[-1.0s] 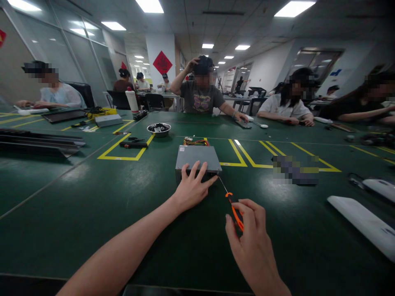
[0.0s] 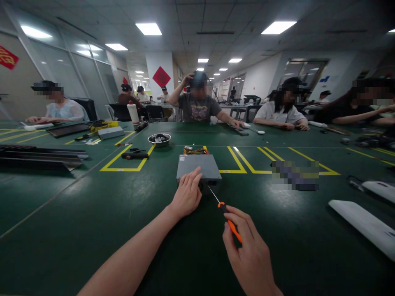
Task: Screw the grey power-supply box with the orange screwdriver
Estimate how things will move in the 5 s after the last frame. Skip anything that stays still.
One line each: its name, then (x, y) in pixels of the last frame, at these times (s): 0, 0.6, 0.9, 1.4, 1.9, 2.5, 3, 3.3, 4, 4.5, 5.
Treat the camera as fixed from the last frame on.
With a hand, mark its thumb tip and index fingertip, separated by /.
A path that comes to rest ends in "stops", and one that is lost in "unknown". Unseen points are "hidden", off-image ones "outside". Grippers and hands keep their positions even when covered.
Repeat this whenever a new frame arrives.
orange and black screwdriver: (226, 215) (224, 213) (221, 211) (216, 206) (212, 204) (216, 208) (220, 213) (224, 213) (216, 220) (211, 224) (209, 224)
right hand: (230, 226)/(225, 216) (226, 221)/(219, 211) (225, 220)/(217, 210) (221, 225)/(209, 223) (212, 230)/(207, 224) (218, 236)/(212, 223) (222, 232)/(217, 224) (221, 216)/(221, 211) (215, 209)/(209, 211) (210, 214)/(205, 215) (208, 214)/(202, 216)

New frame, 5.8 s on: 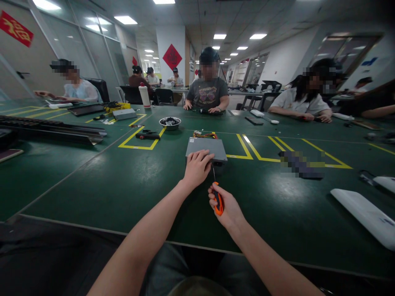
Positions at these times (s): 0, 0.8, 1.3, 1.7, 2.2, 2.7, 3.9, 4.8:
orange and black screwdriver: (217, 192) (217, 192) (228, 196) (228, 194) stops
right hand: (213, 185)/(214, 186) (217, 184)/(212, 186) (226, 188)/(222, 190) (227, 187)/(223, 188) (225, 188)/(227, 187) (227, 188)/(226, 186) stops

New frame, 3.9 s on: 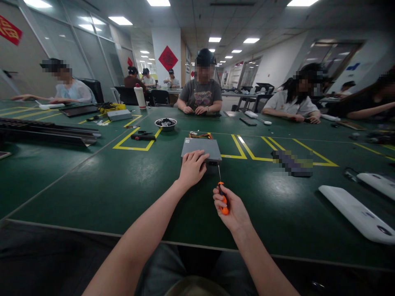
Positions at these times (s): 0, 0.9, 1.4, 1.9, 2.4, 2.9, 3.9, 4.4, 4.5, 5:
left hand: (204, 164)/(209, 156) (205, 164)/(209, 156) (205, 164)/(209, 156) (207, 163)/(209, 156) (206, 163)/(209, 156) (206, 168)/(212, 156) (208, 174)/(219, 165) (203, 171)/(213, 165) (201, 168)/(209, 161) (205, 163)/(208, 156)
right hand: (221, 187)/(221, 186) (222, 186)/(218, 185) (222, 185)/(220, 185) (222, 186)/(221, 186) (222, 186)/(219, 185) (223, 186)/(221, 185) (226, 186)/(222, 184) (222, 186)/(219, 188) (220, 186)/(217, 188) (216, 184)/(212, 187)

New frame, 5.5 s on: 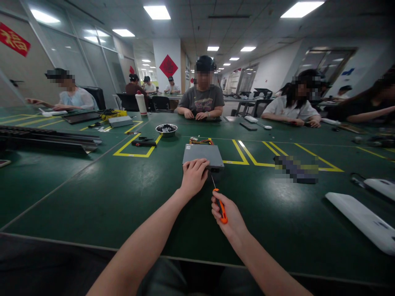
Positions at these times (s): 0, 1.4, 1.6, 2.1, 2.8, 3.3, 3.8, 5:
right hand: (215, 191)/(216, 195) (214, 189)/(209, 193) stops

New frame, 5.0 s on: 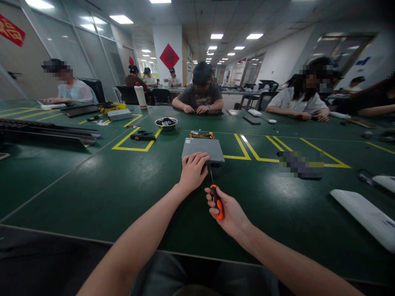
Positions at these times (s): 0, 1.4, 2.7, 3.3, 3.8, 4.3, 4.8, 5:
orange and black screwdriver: (215, 196) (219, 195) (220, 195) (228, 200) (233, 197) stops
right hand: (215, 188)/(209, 190) (216, 187)/(215, 190) (217, 185)/(216, 190) (224, 191)/(224, 196) (229, 189)/(228, 194) stops

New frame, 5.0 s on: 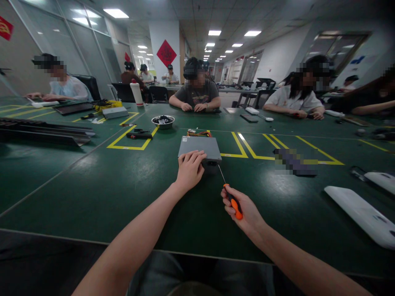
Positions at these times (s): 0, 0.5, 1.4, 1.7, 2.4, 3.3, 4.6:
right hand: (225, 186)/(225, 191) (225, 188)/(225, 191) (223, 187)/(219, 189) (224, 187)/(221, 190) (226, 187)/(221, 189) (226, 197)/(224, 193) (222, 200)/(223, 191)

